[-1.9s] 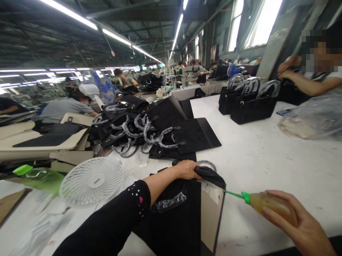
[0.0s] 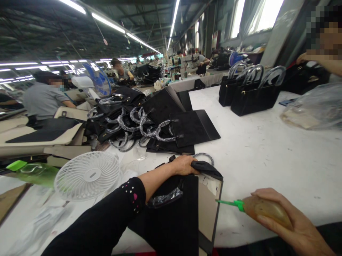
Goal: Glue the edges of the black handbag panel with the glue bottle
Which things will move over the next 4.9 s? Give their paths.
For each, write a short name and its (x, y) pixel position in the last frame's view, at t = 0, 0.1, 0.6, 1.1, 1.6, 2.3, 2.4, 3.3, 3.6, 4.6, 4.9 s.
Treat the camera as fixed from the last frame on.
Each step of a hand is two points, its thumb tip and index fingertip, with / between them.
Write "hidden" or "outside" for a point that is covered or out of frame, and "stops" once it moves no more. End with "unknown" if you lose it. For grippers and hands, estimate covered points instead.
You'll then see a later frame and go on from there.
glue bottle with green nozzle: (264, 212) (263, 203) (266, 223) (268, 227) (270, 226) (267, 255) (269, 242) (271, 238) (268, 253) (257, 201) (257, 196)
black handbag with beige interior: (181, 203) (181, 202) (181, 204) (182, 204) (181, 205) (182, 207) (182, 207) (182, 206) (182, 206) (192, 173) (193, 170)
left hand: (199, 175)/(197, 171) (199, 175)/(197, 171) (199, 175)/(198, 171) (199, 175)/(197, 170) (199, 174)/(197, 169) (200, 174)/(199, 170) (200, 174)/(200, 169) (199, 173)/(197, 169) (199, 173)/(197, 169) (192, 163)/(197, 156) (197, 156)/(200, 150)
right hand: (259, 210)/(257, 196) (261, 207)/(261, 195) (261, 222)/(257, 206) (262, 229)/(259, 214) (266, 233)/(264, 216) outside/(258, 234) (265, 250)/(262, 231) (265, 242)/(264, 222) (262, 250)/(257, 229) (251, 202)/(253, 189) (251, 196)/(255, 186)

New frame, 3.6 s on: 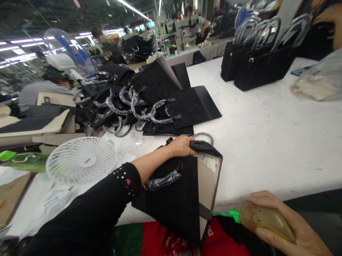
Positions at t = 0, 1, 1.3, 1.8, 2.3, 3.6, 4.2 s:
glue bottle with green nozzle: (264, 221) (258, 176) (257, 172) (257, 172) (258, 177) (257, 178) (256, 182)
black handbag with beige interior: (181, 184) (189, 153) (191, 150) (191, 151) (190, 152) (190, 158) (190, 162)
left hand: (197, 153)/(196, 150) (189, 143)/(194, 135) (195, 135)/(198, 129) (195, 135)/(199, 128) (195, 138)/(201, 129) (182, 148)/(197, 138) (179, 151)/(197, 142)
right hand: (258, 219)/(255, 201) (251, 177)/(254, 165) (252, 172)/(256, 163) (251, 172)/(254, 163) (251, 177)/(252, 166) (252, 178)/(253, 167) (251, 182)/(253, 172)

